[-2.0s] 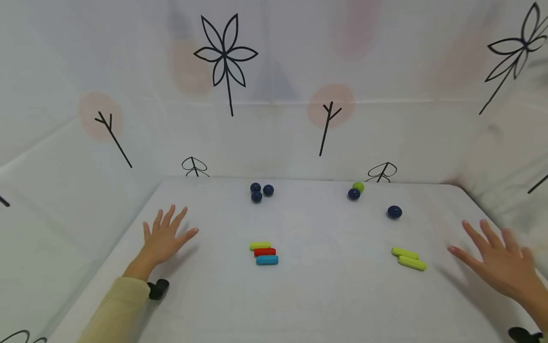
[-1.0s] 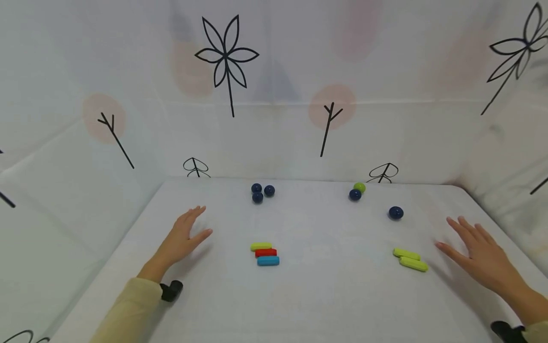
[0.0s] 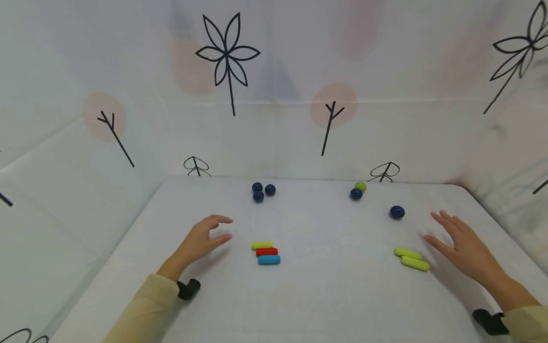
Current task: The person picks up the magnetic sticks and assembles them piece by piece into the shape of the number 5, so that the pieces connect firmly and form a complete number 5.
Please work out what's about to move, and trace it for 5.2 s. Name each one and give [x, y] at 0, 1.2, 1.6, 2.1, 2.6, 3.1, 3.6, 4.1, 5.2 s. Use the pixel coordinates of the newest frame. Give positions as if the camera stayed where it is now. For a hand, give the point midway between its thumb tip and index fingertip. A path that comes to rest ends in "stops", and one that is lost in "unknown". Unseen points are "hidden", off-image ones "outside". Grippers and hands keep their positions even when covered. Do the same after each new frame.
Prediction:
lime green magnetic stick: [263, 245] [263, 245] [263, 245] [262, 245] [262, 241] [280, 237] [296, 242] [310, 248] [320, 258]
left hand: [239, 230] [261, 243] [263, 245] [266, 247] [267, 242] [284, 239] [300, 242] [313, 249] [324, 259]
right hand: [437, 224] [425, 221] [422, 218] [417, 216] [414, 216] [413, 214] [409, 213] [409, 212] [406, 216]

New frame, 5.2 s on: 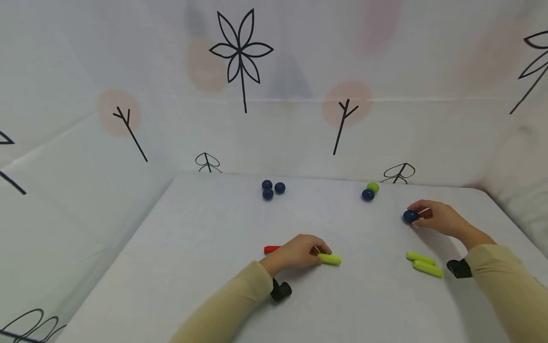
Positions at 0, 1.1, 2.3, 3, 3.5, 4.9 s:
dark blue magnetic ball: [410, 216] [398, 224] [371, 240] [360, 251] [351, 258] [350, 259]
right hand: [421, 219] [408, 227] [380, 243] [368, 255] [359, 261] [357, 263]

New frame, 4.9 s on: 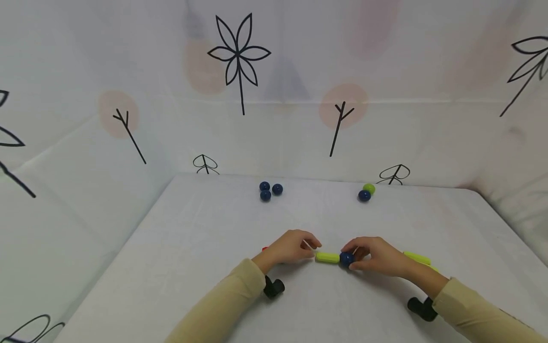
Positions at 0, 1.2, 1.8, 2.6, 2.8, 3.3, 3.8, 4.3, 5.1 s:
dark blue magnetic ball: [265, 195] [265, 195] [265, 195] [265, 195] [265, 195] [265, 195] [268, 202] [267, 204] [276, 210]
left hand: [325, 253] [300, 232] [285, 218] [271, 200] [270, 197] [273, 194] [277, 200] [275, 203] [284, 209]

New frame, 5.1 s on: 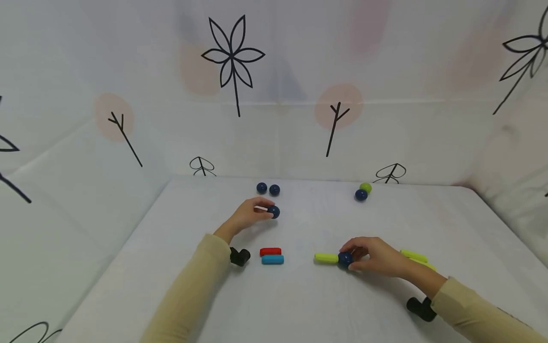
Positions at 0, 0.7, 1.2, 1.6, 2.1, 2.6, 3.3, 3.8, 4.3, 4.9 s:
dark blue magnetic ball: [273, 212] [288, 230] [296, 243] [303, 252] [307, 257] stops
left hand: [282, 210] [296, 229] [304, 242] [311, 253] [316, 258] [314, 254] [297, 243] [289, 245] [283, 252] [282, 241]

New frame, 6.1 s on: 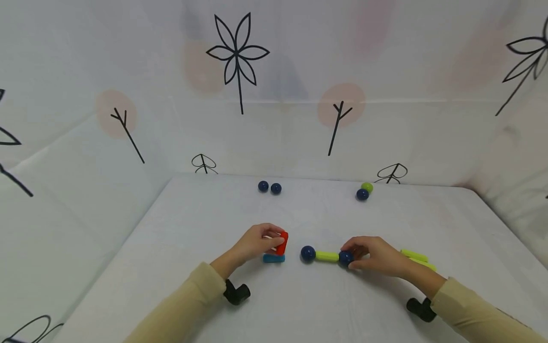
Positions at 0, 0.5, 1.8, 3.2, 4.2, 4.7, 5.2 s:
red magnetic stick: [283, 244] [293, 255] [307, 268] stops
left hand: [291, 238] [303, 250] [315, 255] [300, 231] [272, 197] [273, 186] [273, 186]

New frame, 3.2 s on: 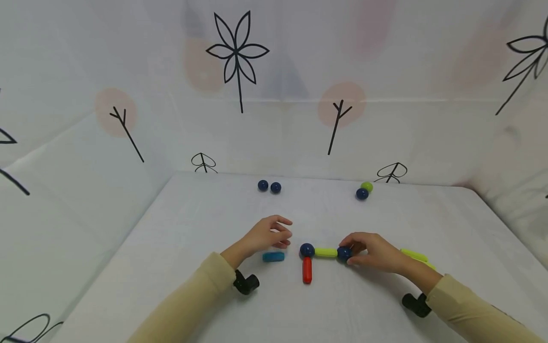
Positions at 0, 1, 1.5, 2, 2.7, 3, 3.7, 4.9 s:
dark blue magnetic ball: [263, 186] [263, 186] [263, 185] [263, 184] [267, 197] [268, 198] [273, 210] [294, 257]
left hand: [299, 230] [272, 196] [273, 185] [273, 185] [280, 197] [281, 197] [285, 210] [306, 259]

